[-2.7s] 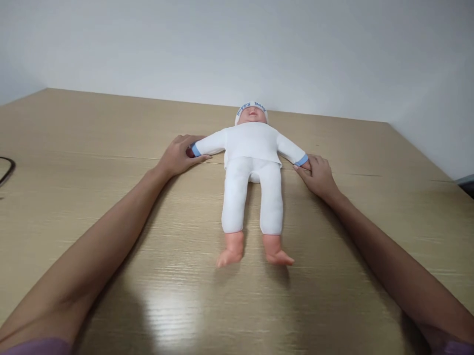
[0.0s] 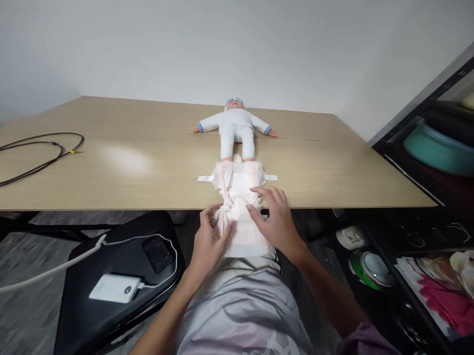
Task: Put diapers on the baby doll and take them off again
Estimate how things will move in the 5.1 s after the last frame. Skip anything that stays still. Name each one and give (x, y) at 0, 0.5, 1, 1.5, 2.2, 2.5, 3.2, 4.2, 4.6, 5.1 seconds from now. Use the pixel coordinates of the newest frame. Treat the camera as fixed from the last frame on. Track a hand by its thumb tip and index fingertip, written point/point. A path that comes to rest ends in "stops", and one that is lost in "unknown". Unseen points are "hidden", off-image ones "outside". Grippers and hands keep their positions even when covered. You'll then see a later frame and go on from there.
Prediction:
baby doll in white outfit: (236, 126) (236, 126) (236, 124) (234, 121) (231, 111) (232, 111) (235, 120) (233, 137) stops
white diaper with orange print: (240, 202) (239, 206) (237, 205) (235, 204) (237, 168) (234, 164) (228, 152) (228, 152) (233, 144) (234, 126)
left hand: (232, 221)/(219, 206) (217, 164)/(235, 151) (233, 162)/(248, 158) (247, 145)/(258, 146) (241, 116)/(255, 111) (239, 115)/(254, 106) (239, 147)/(250, 139) (220, 164)/(225, 156) (222, 156)/(222, 155) (225, 113)/(221, 120)
right hand: (250, 205)/(250, 191) (231, 198)/(230, 178) (229, 199)/(229, 181) (228, 192)/(227, 172) (225, 147)/(227, 143) unknown

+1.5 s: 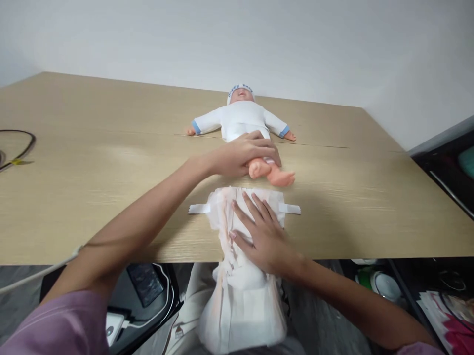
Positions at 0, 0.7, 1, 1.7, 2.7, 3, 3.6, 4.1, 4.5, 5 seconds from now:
baby doll in white outfit: (243, 126) (241, 112) (241, 112) (244, 126) (240, 145) stops
white diaper with orange print: (243, 256) (243, 185) (241, 185) (234, 183) (234, 183) (242, 167) (243, 133) (241, 137) (241, 152) (243, 162)
left hand: (262, 169)/(278, 170) (260, 130)/(282, 122) (255, 128)/(281, 115) (252, 174)/(268, 162) (223, 193)/(229, 178) (225, 178)/(226, 175) (231, 112)/(225, 122) (232, 112)/(229, 131) (230, 126)/(218, 143) (269, 144)/(263, 140)
right hand: (232, 233)/(231, 202) (229, 158)/(231, 150) unknown

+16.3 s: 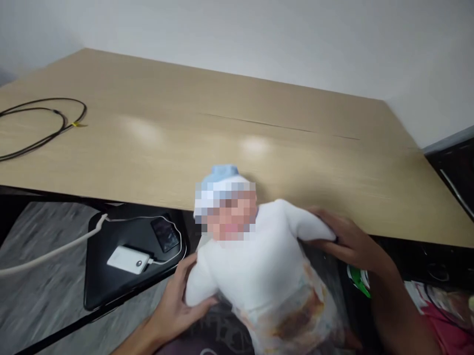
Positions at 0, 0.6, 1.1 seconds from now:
baby doll in white outfit: (267, 286) (248, 299) (246, 305)
white diaper with orange print: (296, 323) (268, 298) (271, 306)
left hand: (212, 292)/(202, 254) (197, 336)/(195, 292) (265, 311)/(274, 294)
right hand: (304, 238)/(293, 216) (269, 263)/(263, 255) (268, 269)/(266, 270)

